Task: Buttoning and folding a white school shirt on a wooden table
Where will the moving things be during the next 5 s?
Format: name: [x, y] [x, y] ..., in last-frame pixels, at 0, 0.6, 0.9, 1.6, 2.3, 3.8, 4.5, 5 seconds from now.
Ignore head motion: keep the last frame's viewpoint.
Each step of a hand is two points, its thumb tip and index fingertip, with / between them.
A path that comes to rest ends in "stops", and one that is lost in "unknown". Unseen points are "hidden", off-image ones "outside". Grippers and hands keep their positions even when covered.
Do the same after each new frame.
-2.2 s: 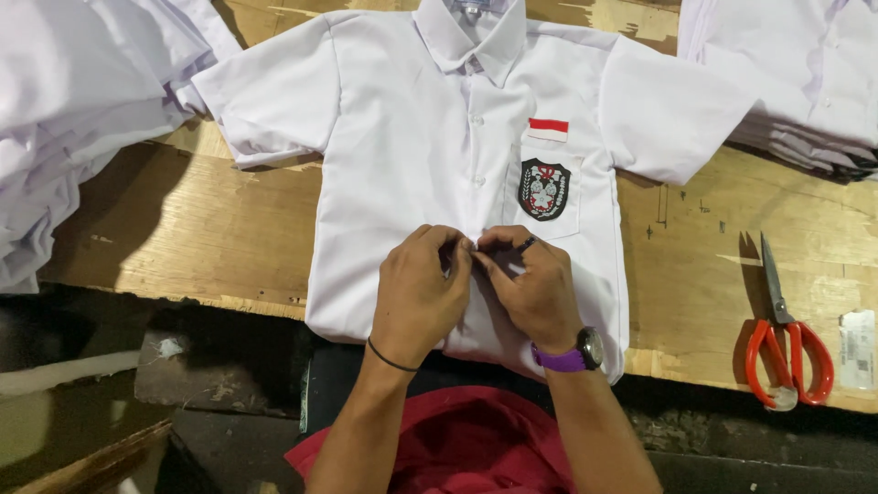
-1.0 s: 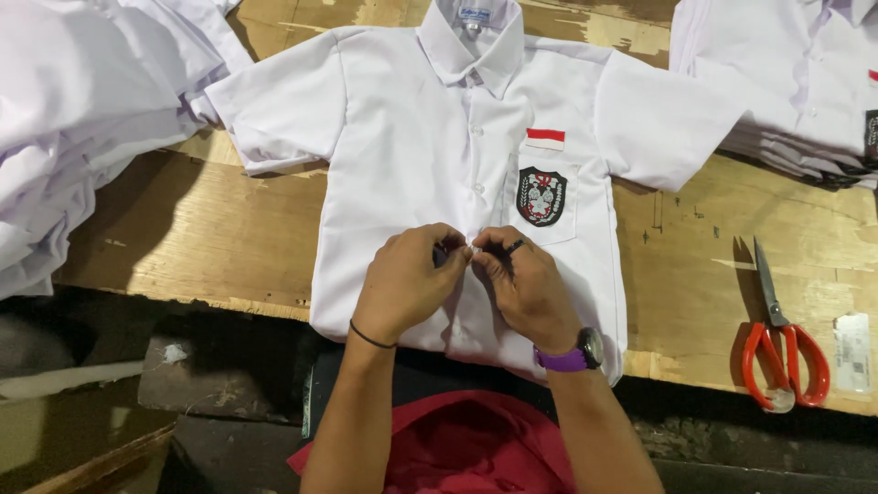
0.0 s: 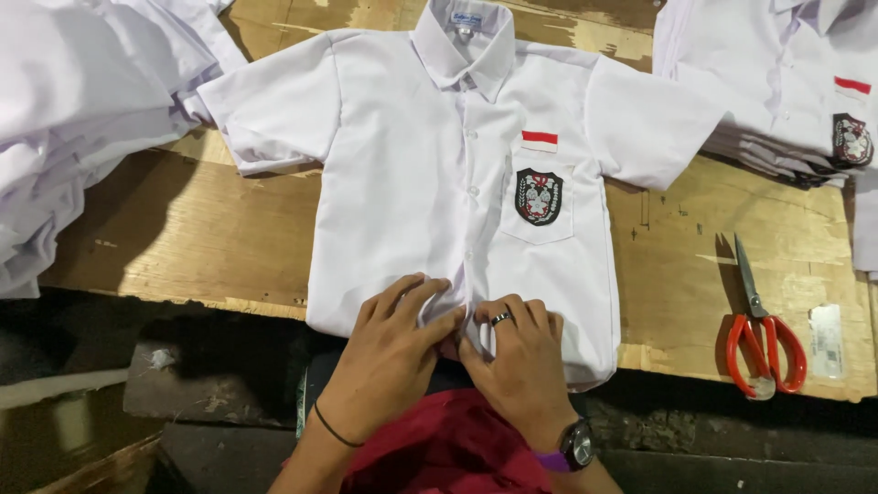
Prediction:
white short-sleeved school shirt with badge: [466, 200] [468, 203] [469, 198] [455, 163] [454, 118] [466, 133] stops
left hand: [429, 345]/[462, 313] [457, 238]/[473, 199] [487, 68]/[474, 42] outside [472, 247]/[479, 211] [479, 220]/[480, 209] [473, 218]/[480, 202] [471, 215]/[471, 202]
right hand: [466, 340]/[479, 323] [456, 323]/[479, 269] [437, 326]/[466, 263] [479, 262]/[471, 213] [510, 211]/[506, 223] [501, 203]/[503, 206] [491, 207]/[494, 208] [486, 211]/[486, 209]

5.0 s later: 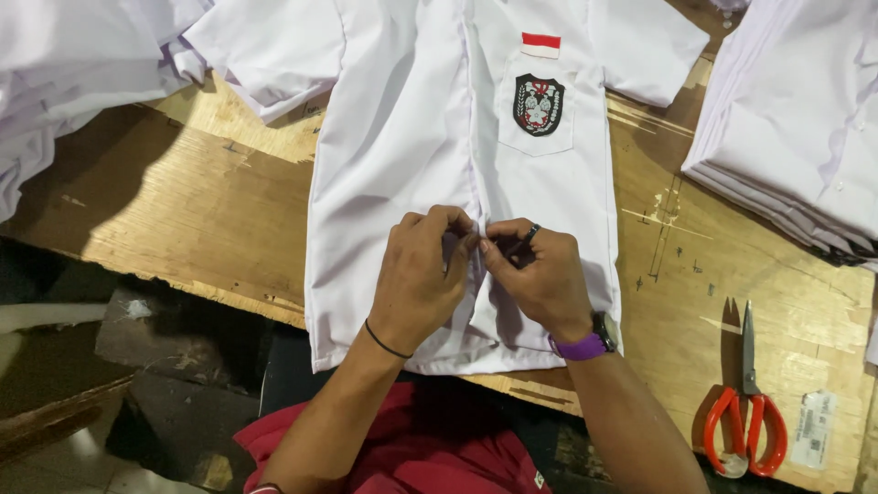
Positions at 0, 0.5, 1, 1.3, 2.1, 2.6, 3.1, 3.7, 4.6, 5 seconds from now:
left hand: [465, 241]/[467, 229] [458, 241]/[467, 230] [465, 231]/[464, 230] [465, 229]/[461, 232] [468, 230]/[464, 235] [465, 230]/[463, 235] [462, 234]/[462, 236] [456, 235]/[442, 219] [464, 243]/[441, 220] [461, 246]/[451, 223]
right hand: [482, 239]/[483, 237] [482, 241]/[474, 239] [489, 241]/[480, 231] [474, 244]/[479, 234] [478, 243]/[479, 234] [473, 246]/[477, 236] [466, 251]/[478, 240] [471, 250]/[474, 238] [473, 249]/[477, 240] [486, 242]/[479, 243]

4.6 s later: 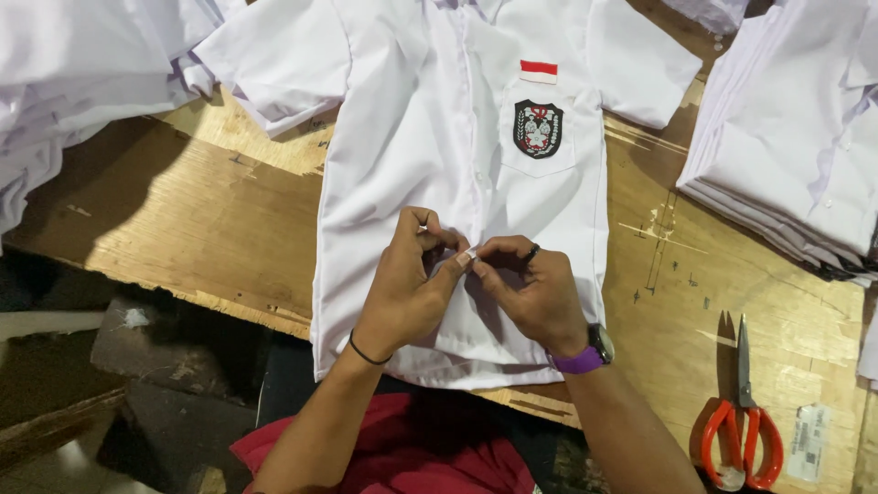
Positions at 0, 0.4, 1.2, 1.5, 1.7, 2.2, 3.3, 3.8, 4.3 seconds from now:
white short-sleeved school shirt with badge: [473, 172] [474, 171] [467, 177] [466, 186] [472, 190] [462, 202] [471, 187] stops
left hand: [465, 257]/[443, 234] [463, 260]/[453, 237] [431, 382]/[426, 349] [394, 381]/[400, 376] [363, 379]/[378, 366] [433, 388]/[447, 380] unknown
right hand: [475, 262]/[478, 253] [487, 255]/[480, 256] [480, 372]/[488, 320] [581, 364]/[589, 334] [615, 352]/[616, 335] [466, 403]/[487, 346] [480, 363]/[463, 350] [478, 382]/[480, 392] [485, 376]/[475, 362]

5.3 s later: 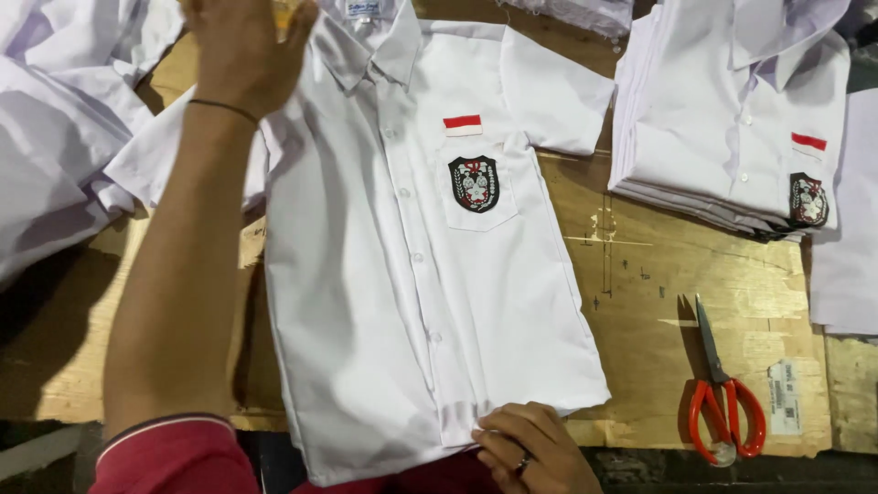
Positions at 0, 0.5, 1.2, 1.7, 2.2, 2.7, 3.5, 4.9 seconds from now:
white short-sleeved school shirt with badge: [412, 240] [423, 238] [440, 275] [447, 280] [451, 271] [446, 274] [447, 278] [427, 302]
left hand: [287, 11]/outside [159, 100]/[152, 115] [137, 417]/[110, 404] [277, 181]/[244, 199] [259, 172]/[235, 206] [262, 175]/[216, 232] [262, 184]/[219, 230] [183, 225]/[176, 249]
right hand: [485, 448]/[477, 424] [525, 381]/[530, 337] [621, 303]/[625, 271] [637, 330]/[636, 344] [611, 310]/[640, 299] [607, 312]/[623, 295] [638, 315]/[640, 301] [637, 254]/[654, 239]

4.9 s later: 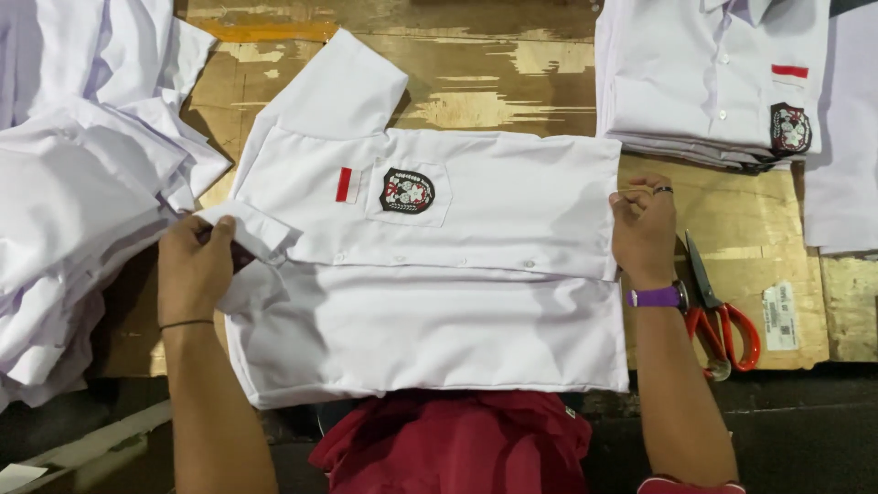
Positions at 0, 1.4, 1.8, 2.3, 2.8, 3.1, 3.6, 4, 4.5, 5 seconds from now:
white short-sleeved school shirt with badge: [432, 261] [407, 245] [415, 245] [414, 243] [415, 240] [415, 241] [419, 240] [420, 244] stops
left hand: [227, 220]/[224, 240] [231, 264]/[204, 260] [270, 265]/[243, 275] [254, 246]/[240, 270] [231, 257]/[221, 263] [235, 249]/[230, 267] [228, 246]/[229, 276] [231, 252]/[225, 298] [199, 275]/[175, 277] [187, 273]/[172, 268]
right hand: [618, 197]/[632, 181] [571, 212]/[589, 216] [598, 200]/[605, 203] [569, 232]/[589, 204] [589, 212]/[600, 188] [594, 201]/[585, 192] [585, 193]/[592, 198] [589, 192]/[599, 196] [539, 253]/[566, 217] [543, 257]/[569, 221]

